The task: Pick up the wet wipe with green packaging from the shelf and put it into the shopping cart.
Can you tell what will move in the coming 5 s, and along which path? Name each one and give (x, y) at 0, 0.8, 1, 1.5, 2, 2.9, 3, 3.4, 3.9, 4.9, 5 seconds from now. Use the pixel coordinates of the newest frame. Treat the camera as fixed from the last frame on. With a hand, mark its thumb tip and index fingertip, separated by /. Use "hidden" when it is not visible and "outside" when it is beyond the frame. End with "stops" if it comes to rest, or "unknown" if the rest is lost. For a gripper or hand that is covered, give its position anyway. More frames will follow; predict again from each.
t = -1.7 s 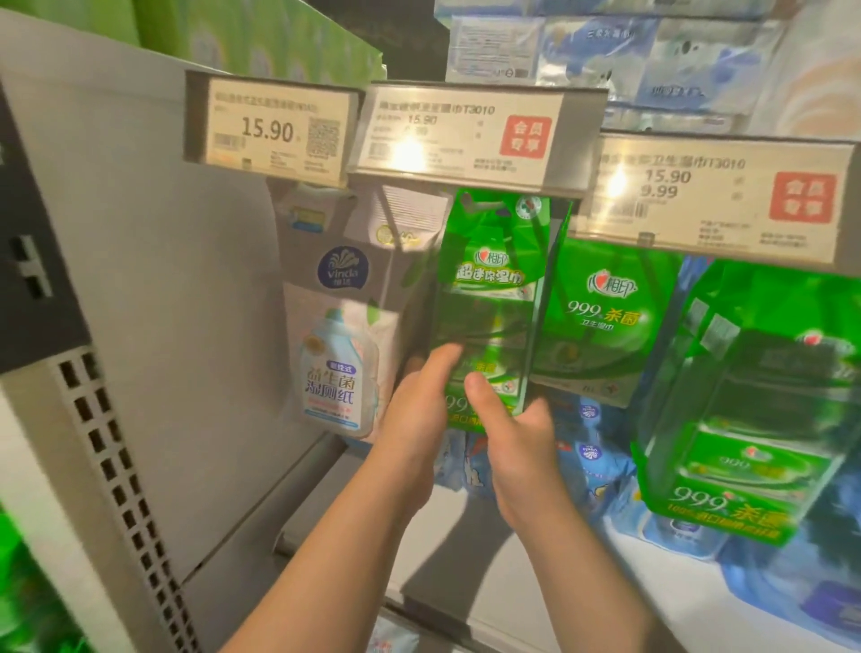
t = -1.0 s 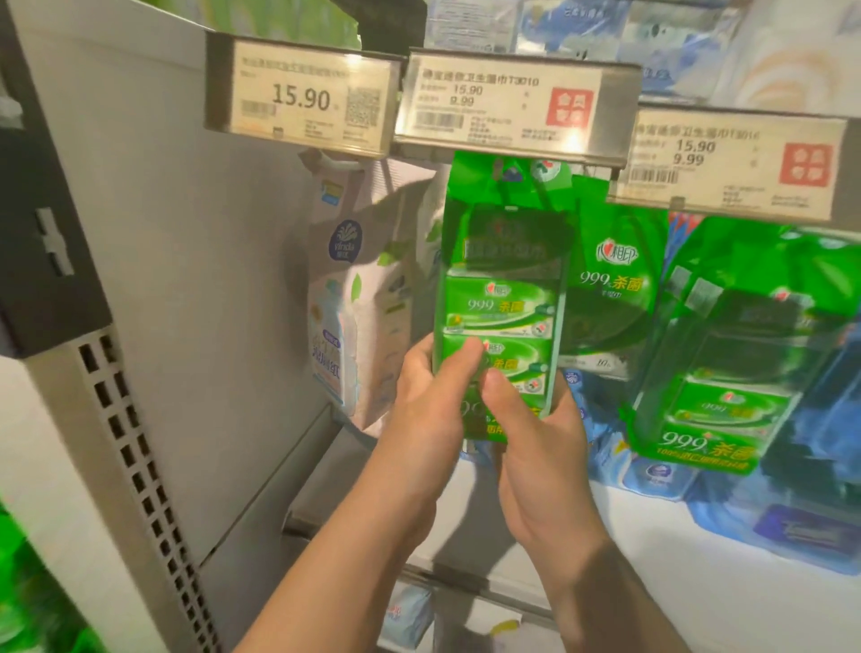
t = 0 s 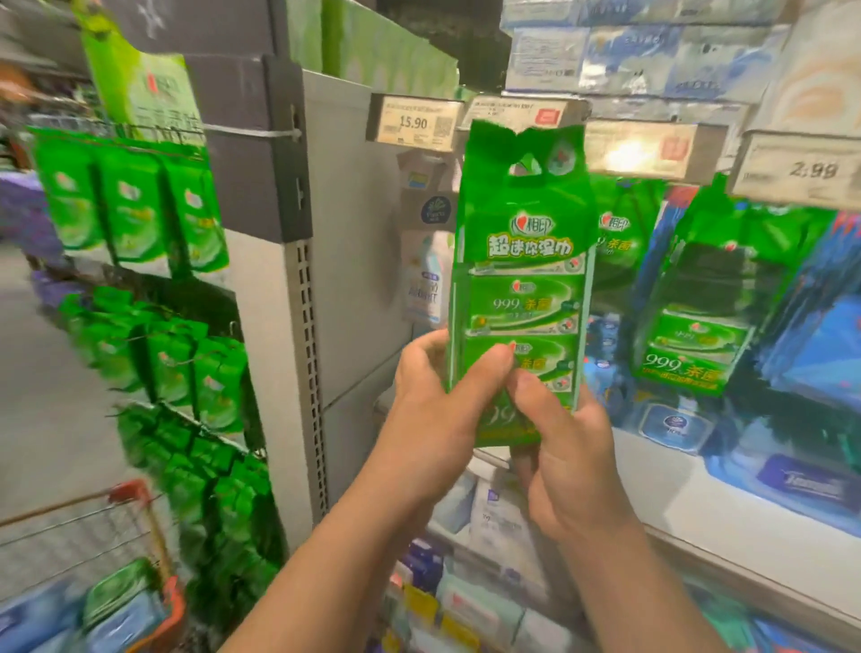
green mini wet wipe multipacks: (519, 283) hidden hidden outside outside outside outside outside outside outside outside
left hand: (522, 341)/(470, 326) outside outside outside outside outside outside outside outside outside outside
right hand: (501, 371)/(504, 339) outside outside outside outside outside outside outside outside outside outside

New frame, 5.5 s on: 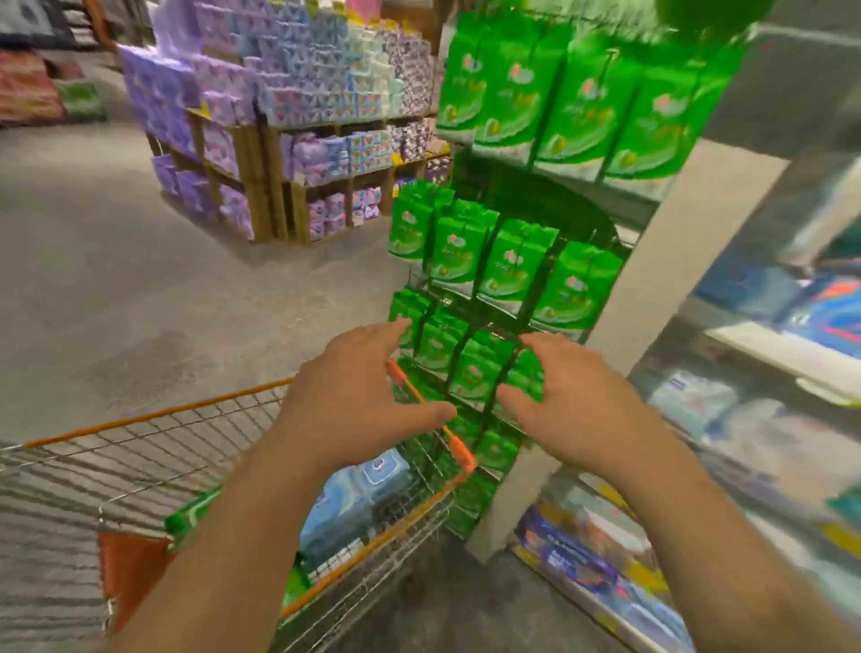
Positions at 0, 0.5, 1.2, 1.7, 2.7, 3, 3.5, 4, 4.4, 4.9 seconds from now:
left hand: (458, 407)/(412, 307) (851, 487)/(770, 349) outside outside outside outside outside outside outside outside
right hand: (495, 383)/(521, 331) outside outside outside outside outside outside outside outside outside

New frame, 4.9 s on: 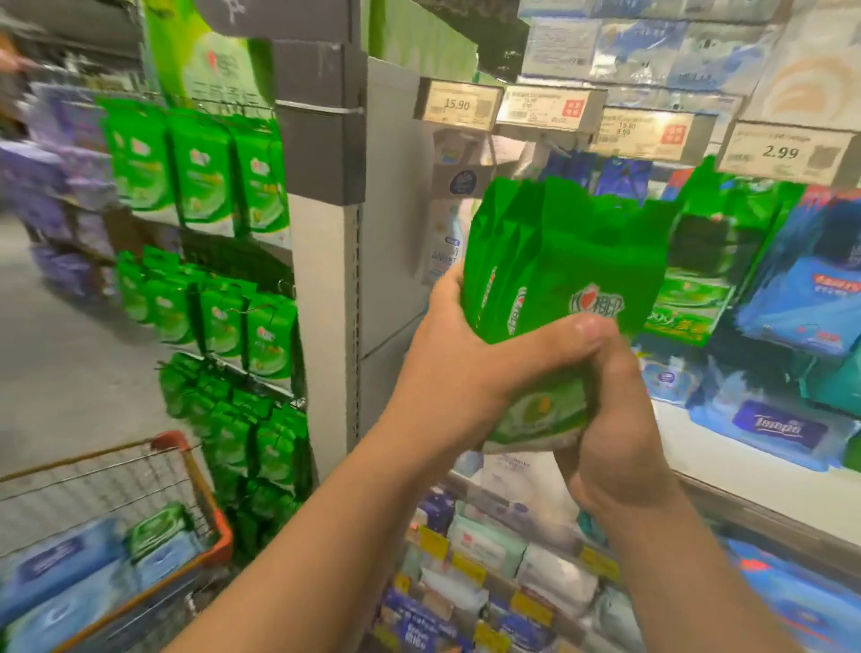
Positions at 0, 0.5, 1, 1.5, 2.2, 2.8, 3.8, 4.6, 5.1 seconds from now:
green 999 wet wipe pouches: (565, 310) (44, 443) outside outside (33, 601) outside outside outside outside
left hand: (605, 337)/(542, 268) (59, 420)/(139, 408) outside outside (0, 599)/(14, 616) outside (25, 637)/outside outside outside/(52, 355)
right hand: (585, 307)/(531, 291) (211, 354)/(206, 352) outside outside (55, 586)/(54, 593) outside (81, 645)/(108, 635) (6, 506)/(61, 473) (121, 438)/(178, 399)

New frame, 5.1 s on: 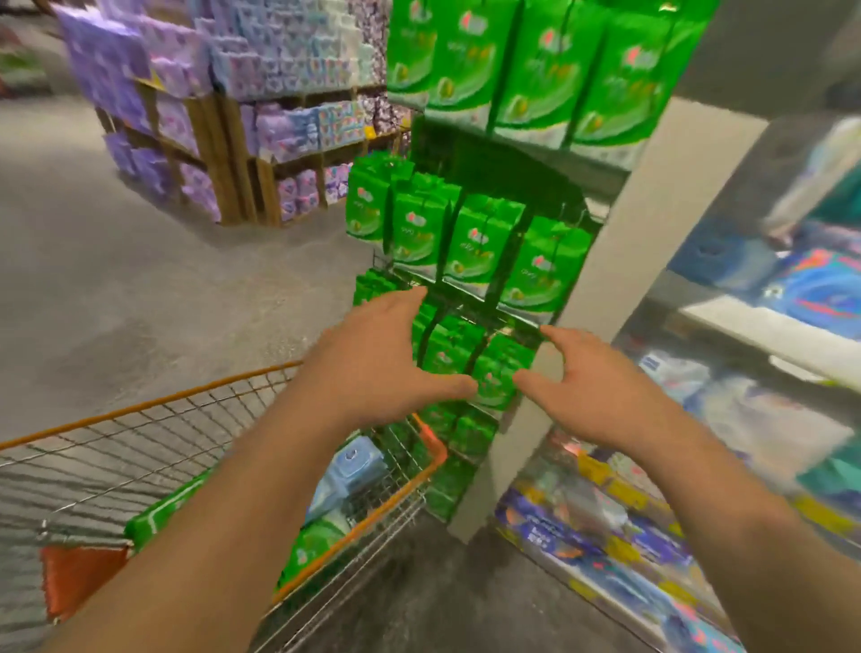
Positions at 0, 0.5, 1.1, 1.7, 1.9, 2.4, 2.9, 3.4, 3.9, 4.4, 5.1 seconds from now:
green mini wet wipe multipacks: hidden outside outside outside outside outside outside outside outside outside (453, 317)
left hand: (486, 384)/(425, 279) outside outside outside outside outside outside outside outside outside (494, 346)/(381, 344)
right hand: (516, 372)/(534, 334) outside outside outside outside outside outside outside outside outside (514, 375)/(420, 382)

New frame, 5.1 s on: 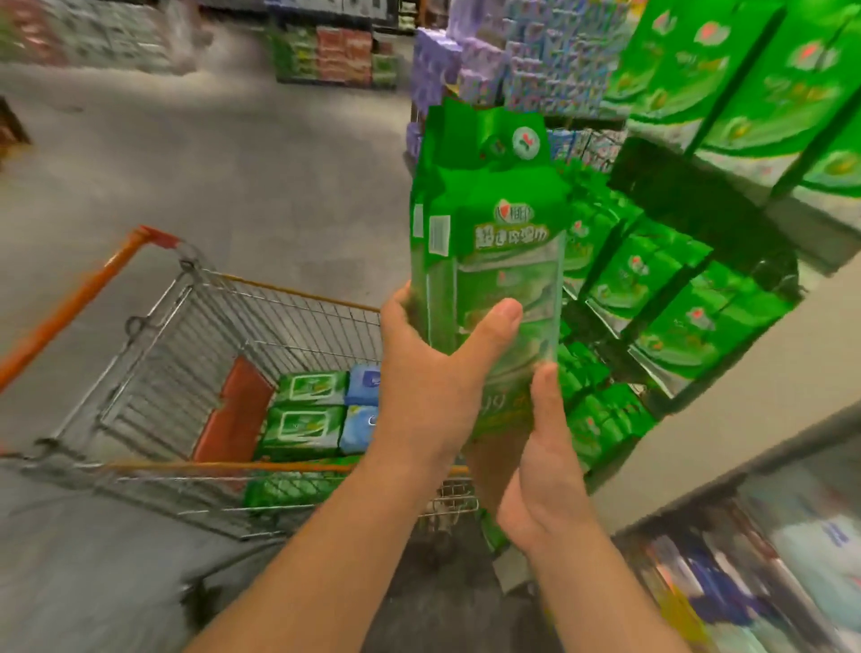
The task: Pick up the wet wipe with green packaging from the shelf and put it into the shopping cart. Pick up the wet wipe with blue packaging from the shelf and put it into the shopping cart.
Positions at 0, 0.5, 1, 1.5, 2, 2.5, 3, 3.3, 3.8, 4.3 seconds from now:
green mini wet wipe multipacks: (491, 263) (430, 252) (380, 327) (313, 428) (288, 456) (288, 444) (294, 443) (294, 443) (294, 443) hidden
left hand: (520, 309)/(445, 281) (436, 273)/(400, 271) (322, 303)/(326, 315) (294, 424)/(279, 441) (271, 446)/(263, 452) (275, 418)/(247, 439) (288, 338)/(258, 335) (297, 296)/(258, 269) (386, 276)/(368, 227) (628, 458)/(616, 340)
right hand: (532, 349)/(474, 342) (472, 287)/(432, 294) (413, 335)/(405, 351) (322, 416)/(326, 418) (292, 437)/(328, 460) (308, 430)/(319, 443) (345, 349)/(363, 344) (355, 305)/(382, 295) (427, 283)/(454, 272) (729, 506)/(776, 494)

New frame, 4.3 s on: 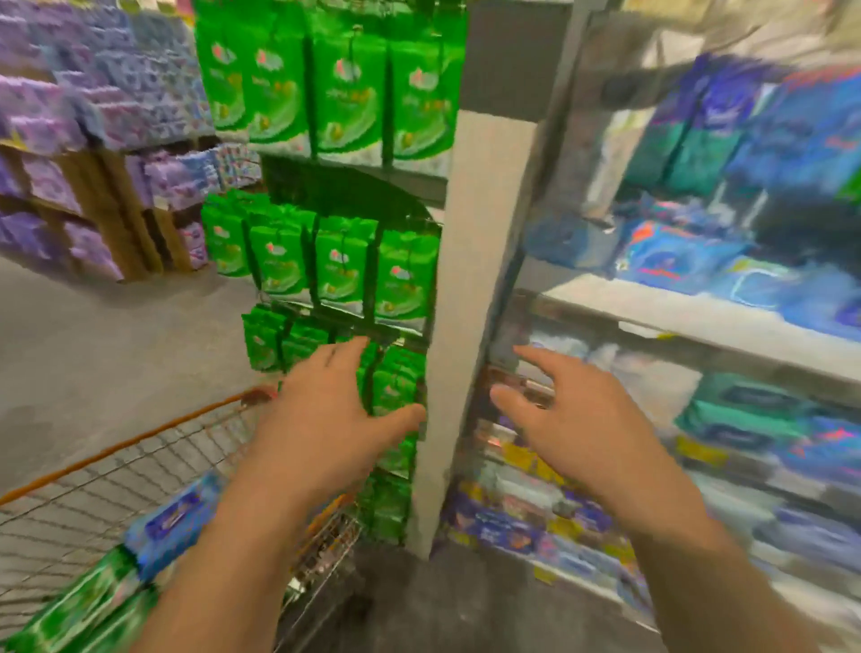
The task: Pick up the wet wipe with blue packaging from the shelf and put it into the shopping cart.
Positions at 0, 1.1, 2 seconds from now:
left hand: (419, 405)/(358, 329) outside/(811, 292) outside
right hand: (482, 387)/(497, 359) outside outside

